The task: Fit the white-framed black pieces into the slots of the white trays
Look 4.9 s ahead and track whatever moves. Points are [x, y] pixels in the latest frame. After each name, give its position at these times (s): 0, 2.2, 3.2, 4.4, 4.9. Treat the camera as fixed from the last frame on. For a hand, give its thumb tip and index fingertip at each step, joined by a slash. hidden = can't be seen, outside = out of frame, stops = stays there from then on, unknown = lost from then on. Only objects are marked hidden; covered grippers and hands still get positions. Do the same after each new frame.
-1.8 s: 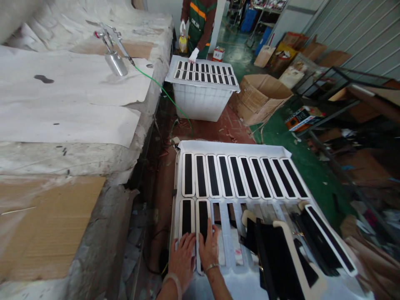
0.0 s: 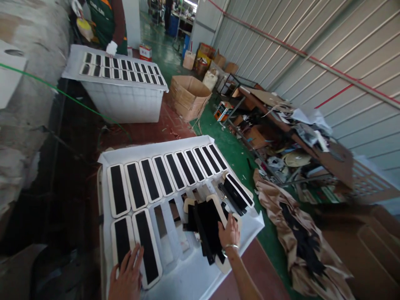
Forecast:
white-framed black piece: [211, 225] [197, 243] [160, 234] [157, 235] [156, 234]
left hand: [130, 276]/[142, 251] [151, 275]/[153, 246] [151, 276]/[158, 245] [153, 269]/[159, 241] [153, 269]/[159, 241]
right hand: [222, 223]/[230, 215] [194, 249]/[212, 226] [159, 227]/[173, 208] [167, 222]/[167, 213] [167, 222]/[167, 213]

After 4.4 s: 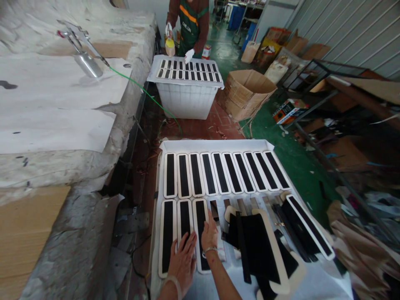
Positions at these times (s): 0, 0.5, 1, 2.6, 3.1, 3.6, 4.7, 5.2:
white-framed black piece: [259, 248] [259, 248] [259, 248] [280, 266] [297, 274] [227, 264] [239, 195] [238, 196]
left hand: [189, 260]/[198, 236] [189, 259]/[198, 236] [190, 261]/[197, 235] [193, 255]/[199, 236] [197, 265]/[208, 242] [201, 258]/[213, 244] unknown
right hand: [207, 221]/[207, 212] [207, 221]/[208, 211] [208, 221]/[208, 211] [285, 273]/[288, 269] [275, 256]/[300, 262] [237, 255]/[229, 235] [230, 185]/[231, 190] [230, 186]/[241, 202]

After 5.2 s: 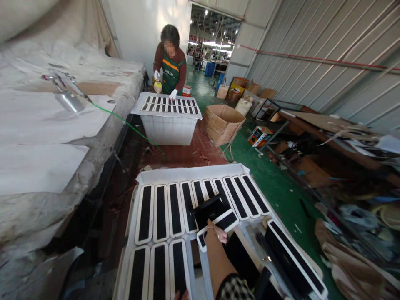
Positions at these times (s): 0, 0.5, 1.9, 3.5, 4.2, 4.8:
white-framed black piece: [219, 228] [226, 244] [202, 277] [200, 281] stops
right hand: [211, 216]/[225, 236] [216, 257]/[234, 240] [198, 289]/[210, 267] outside outside [252, 290]/outside

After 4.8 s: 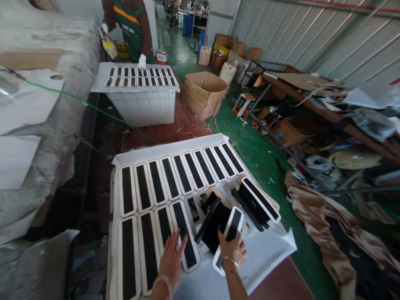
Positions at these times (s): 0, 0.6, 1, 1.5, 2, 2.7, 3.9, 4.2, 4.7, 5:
white-framed black piece: [229, 239] [214, 227] [200, 219] [201, 220] [197, 222] stops
white-framed black piece: [214, 203] [214, 203] [214, 203] [214, 203] [214, 203] [214, 203] [223, 213] [224, 206] [222, 211] [223, 209]
left hand: [171, 258]/[184, 236] [187, 265]/[192, 238] [187, 264]/[192, 236] [187, 265]/[192, 237] [189, 259]/[192, 234] [189, 249]/[193, 226] [201, 251]/[193, 223] stops
right hand: [222, 229]/[239, 232] [218, 237]/[220, 217] [200, 227]/[202, 208] [199, 224]/[202, 209] [192, 227]/[200, 213] [199, 228]/[197, 214] [228, 211]/[228, 204] [235, 208]/[229, 210] [227, 211]/[235, 212] [217, 201]/[230, 202]

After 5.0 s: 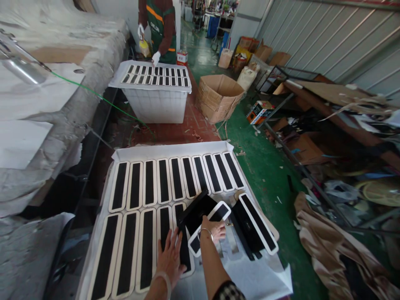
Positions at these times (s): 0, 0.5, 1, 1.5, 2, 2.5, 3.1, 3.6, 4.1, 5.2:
white-framed black piece: [209, 227] [218, 232] [203, 225] [198, 229] stops
white-framed black piece: [259, 223] [259, 223] [259, 223] [259, 223] [259, 223] [259, 223] [259, 223] [257, 221] [252, 217] [249, 242]
left hand: [180, 268]/[181, 233] [182, 265]/[184, 233] [184, 266]/[188, 234] [185, 267]/[188, 235] [184, 265]/[190, 234] [185, 262]/[191, 234] [185, 261]/[192, 234] [187, 254]/[194, 237] [186, 253]/[194, 238] [189, 259]/[198, 239]
right hand: [208, 215]/[222, 219] [216, 241]/[225, 216] [199, 223]/[209, 207] [195, 229]/[205, 213] [193, 229]/[204, 214] [194, 227]/[202, 212] [195, 225]/[202, 212] [237, 218]/[242, 209] [256, 227]/[261, 217] [243, 241]/[257, 236]

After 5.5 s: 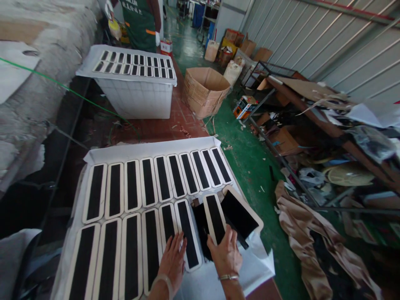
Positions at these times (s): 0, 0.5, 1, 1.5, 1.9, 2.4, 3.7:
white-framed black piece: [217, 227] [218, 221] [218, 224] [220, 220] [211, 220] [204, 223] [204, 224]
left hand: [178, 265]/[187, 239] [184, 266]/[192, 241] [194, 263]/[196, 241] [203, 260]/[204, 238] [196, 261]/[200, 235] [194, 249]/[197, 230] [191, 246]/[197, 225]
right hand: [215, 234]/[226, 225] [217, 229]/[228, 219] [217, 227]/[223, 224] [217, 226]/[226, 218] [207, 226]/[217, 216] [201, 229]/[211, 217] [207, 228]/[208, 219]

